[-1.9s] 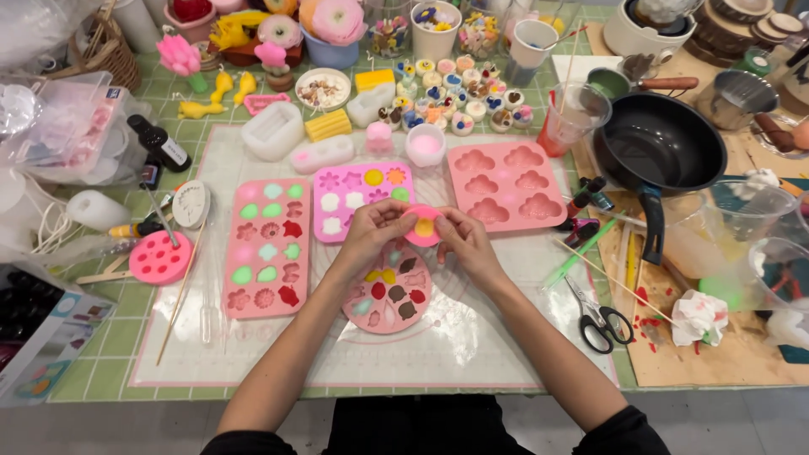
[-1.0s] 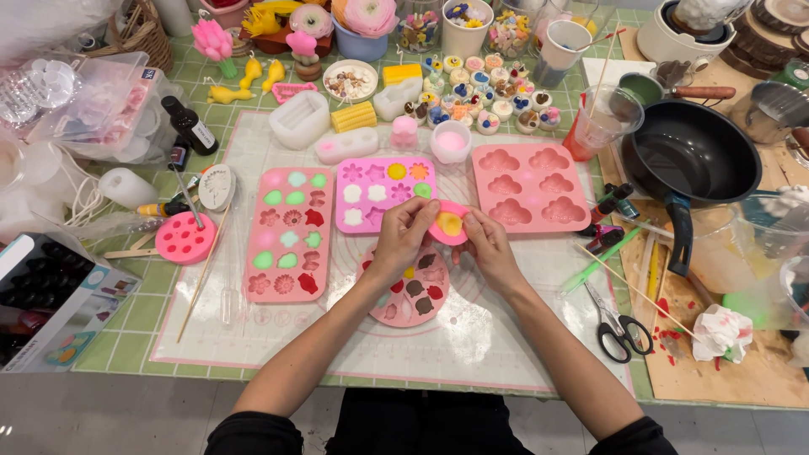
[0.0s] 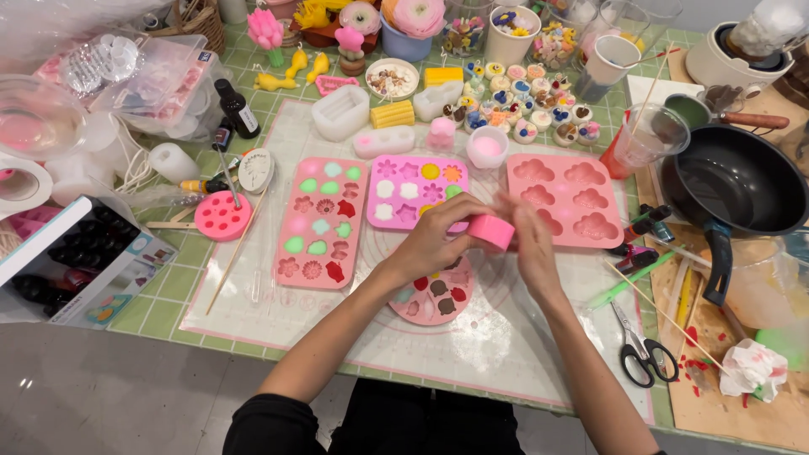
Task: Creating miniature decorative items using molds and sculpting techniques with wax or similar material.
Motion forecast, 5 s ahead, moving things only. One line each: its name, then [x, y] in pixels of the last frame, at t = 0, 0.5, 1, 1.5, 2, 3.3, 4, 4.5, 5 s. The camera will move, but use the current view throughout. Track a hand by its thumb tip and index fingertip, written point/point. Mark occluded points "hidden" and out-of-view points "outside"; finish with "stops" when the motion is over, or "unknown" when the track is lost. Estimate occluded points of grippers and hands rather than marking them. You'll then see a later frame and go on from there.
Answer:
small round pink silicone mold: [490, 233] [483, 217] [487, 214] [480, 215] [480, 216] [486, 216] [486, 215] [479, 230] [486, 234]
left hand: [474, 239]/[491, 213] [480, 231]/[477, 205] [490, 230]/[475, 209] [475, 227]/[465, 212] [463, 218]/[457, 207] [473, 221]/[461, 215] [467, 219]/[459, 211] [452, 227]/[471, 214] [468, 236]/[482, 216]
right hand: [523, 208]/[499, 198] [486, 238]/[485, 206] [492, 229]/[496, 201] [487, 226]/[491, 206] [482, 224]/[493, 218] [479, 222]/[492, 223] [482, 225]/[494, 221] [504, 224]/[499, 198] [509, 222]/[506, 201]

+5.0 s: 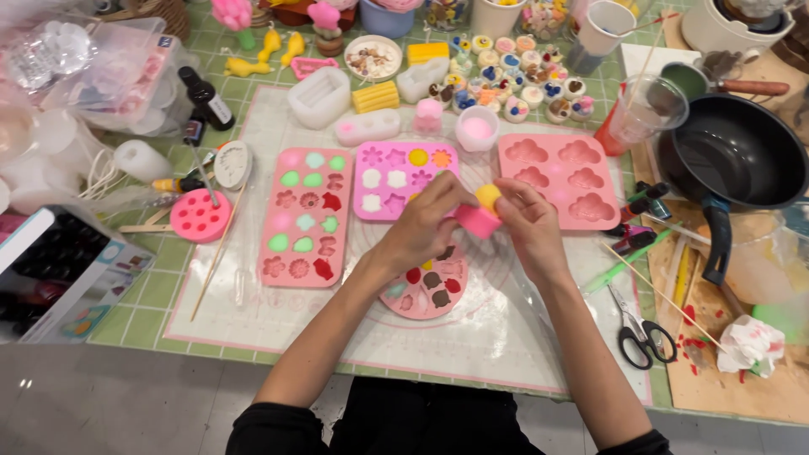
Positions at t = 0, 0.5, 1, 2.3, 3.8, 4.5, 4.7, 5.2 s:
small round pink silicone mold: [477, 220] [363, 131] hidden [252, 104] [252, 104] [252, 104] [252, 104] hidden
round yellow wax piece: [488, 197] [523, 196] [508, 206] [465, 182] [280, 117] [279, 114] [285, 120] [285, 120]
left hand: [458, 222]/[472, 200] [377, 145]/[361, 112] [284, 113]/[275, 96] [472, 200]/[470, 162] [288, 124]/[269, 103] [329, 128]/[319, 127] [418, 187]/[409, 185] [484, 243]/[487, 234]
right hand: [500, 204]/[497, 182] [548, 179]/[520, 172] [524, 184]/[479, 188] [517, 186]/[461, 195] [512, 201]/[501, 188] [504, 199]/[489, 194] [499, 197]/[484, 186] [492, 192]/[482, 183]

